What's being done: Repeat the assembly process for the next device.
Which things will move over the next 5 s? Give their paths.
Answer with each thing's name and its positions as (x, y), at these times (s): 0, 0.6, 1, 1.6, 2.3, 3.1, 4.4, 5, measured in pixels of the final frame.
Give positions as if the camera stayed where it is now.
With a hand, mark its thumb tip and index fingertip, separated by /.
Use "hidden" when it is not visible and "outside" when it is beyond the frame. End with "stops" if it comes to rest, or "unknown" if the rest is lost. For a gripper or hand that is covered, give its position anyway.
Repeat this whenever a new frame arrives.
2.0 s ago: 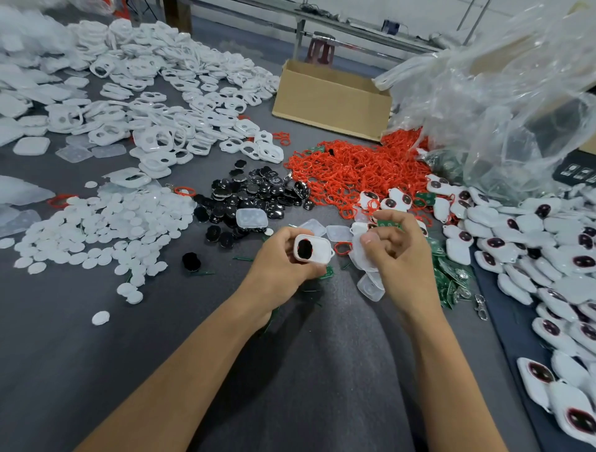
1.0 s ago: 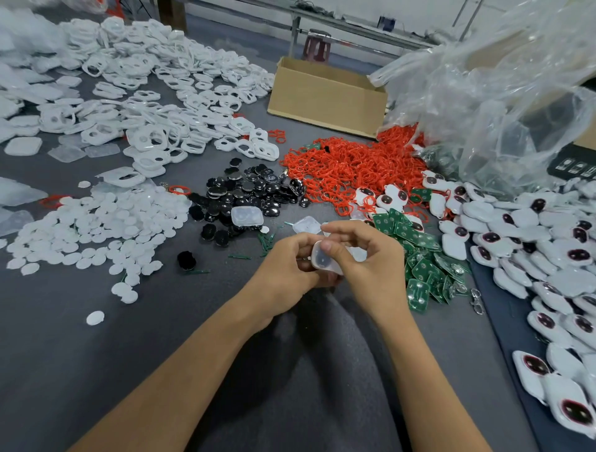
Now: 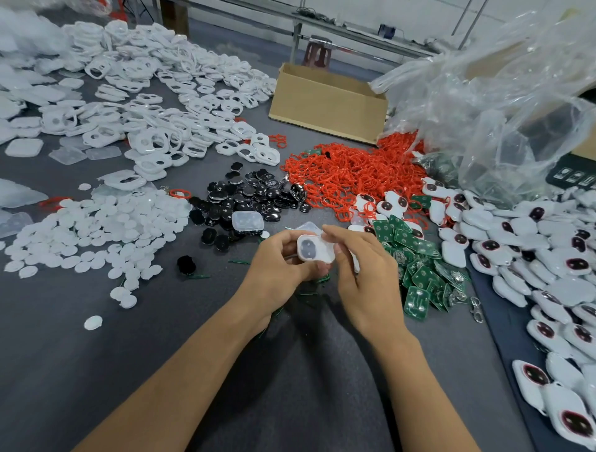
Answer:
green circuit board: hidden hidden (415, 234) (379, 299) (357, 291) hidden (341, 234) (323, 244)
right hand: (339, 247)/(325, 227) (434, 245)/(424, 220) (399, 241)/(408, 227) (367, 303)/(367, 294) (358, 296)/(358, 297) (366, 363)/(355, 329) (345, 234)/(336, 226) (323, 253)/(332, 228)

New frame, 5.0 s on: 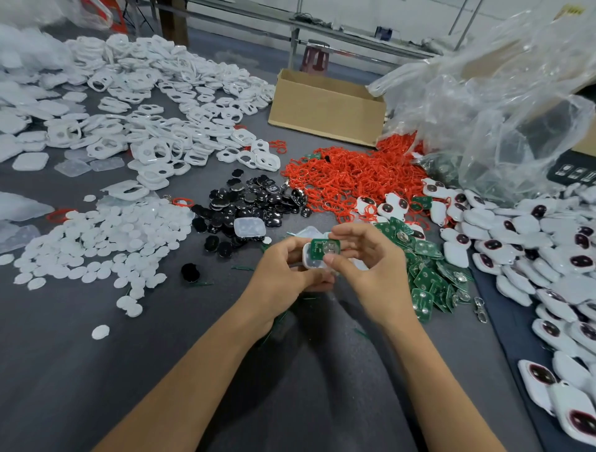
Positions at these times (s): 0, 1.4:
right hand: (324, 258)/(333, 232) (328, 262)/(328, 251)

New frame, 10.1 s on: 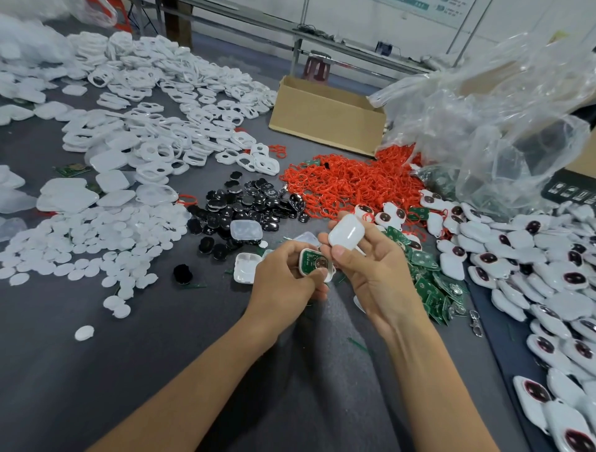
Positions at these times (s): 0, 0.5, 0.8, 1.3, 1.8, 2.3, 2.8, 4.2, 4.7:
white device front shell with black lens: (316, 264) (315, 261) (317, 263) (318, 261) (319, 263) (320, 263) (316, 258) (323, 252) hidden
white back cover: (346, 233) (358, 233) (334, 252) (320, 258) (319, 260) (320, 260) (316, 255) hidden hidden
left hand: (322, 267)/(317, 253) (322, 270)/(318, 253) (333, 284)/(325, 250) (330, 274)/(326, 254) (313, 249)/(324, 251) (312, 250)/(327, 244) (312, 257)/(317, 237) (312, 251)/(316, 231) (300, 247)/(305, 235)
right hand: (332, 249)/(336, 217) (366, 228)/(348, 240) (340, 240)/(330, 236) (326, 247)/(320, 245) (322, 248)/(320, 243) (323, 253)/(320, 251) (321, 249)/(317, 246) (321, 263)/(312, 259) (411, 249)/(410, 222)

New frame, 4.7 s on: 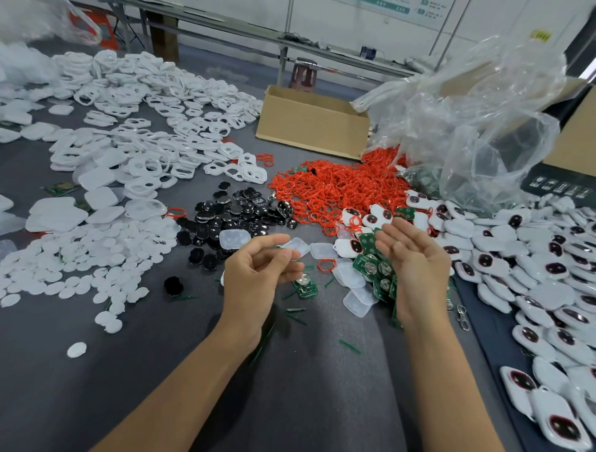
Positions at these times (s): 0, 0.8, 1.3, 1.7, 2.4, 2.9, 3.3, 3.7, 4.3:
green circuit board: hidden (365, 265) (363, 253) (359, 254) (356, 257) (348, 264) hidden hidden hidden
white front shell with oval opening: hidden hidden hidden hidden (200, 191) (243, 214) (297, 243) (299, 256) (287, 248)
left hand: (287, 253)/(291, 241) (296, 259)/(308, 248) (163, 189)/(160, 182) (151, 186)/(155, 185) (211, 193)/(199, 177) (218, 169)/(204, 152) (286, 228)/(307, 231) (304, 256)/(310, 238) (287, 247)/(286, 239)
right hand: (396, 249)/(393, 223) (361, 274)/(362, 247) (358, 263)/(357, 240) (351, 262)/(349, 237) (345, 261)/(345, 237) (336, 266)/(340, 245) (303, 245)/(300, 226) (308, 250)/(308, 235) (299, 281)/(301, 267)

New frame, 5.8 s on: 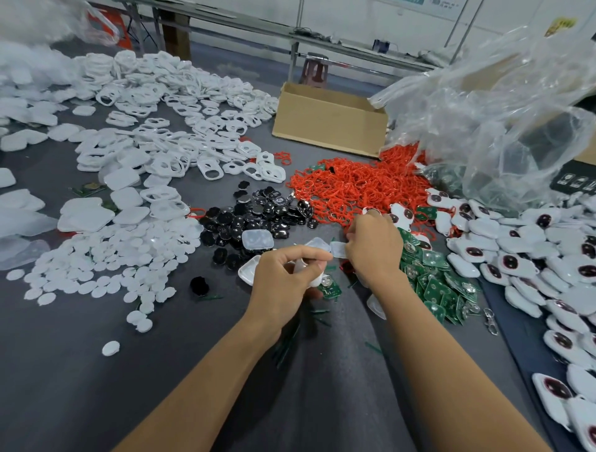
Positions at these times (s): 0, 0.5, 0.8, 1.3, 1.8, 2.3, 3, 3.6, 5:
white front shell with oval opening: (308, 271) (308, 270) (302, 262) (309, 270) (310, 269) (311, 266) (329, 269) (329, 272) (323, 259)
red plastic ring: hidden (355, 225) (336, 250) (332, 253) (333, 254) (343, 259) (333, 261) (329, 260) (324, 254)
left hand: (326, 262)/(335, 258) (323, 261)/(332, 256) (334, 254)/(330, 248) (331, 260)/(335, 256) (329, 261)/(334, 255) (324, 268)/(329, 244) (343, 280)/(346, 260) (331, 257)/(341, 261) (323, 254)/(333, 248)
right hand: (355, 234)/(356, 233) (361, 229)/(351, 217) (336, 256)/(331, 250) (335, 257)/(337, 254) (333, 262)/(333, 254) (342, 256)/(348, 242) (345, 256)/(340, 253) (340, 256)/(335, 252) (336, 253)/(328, 243)

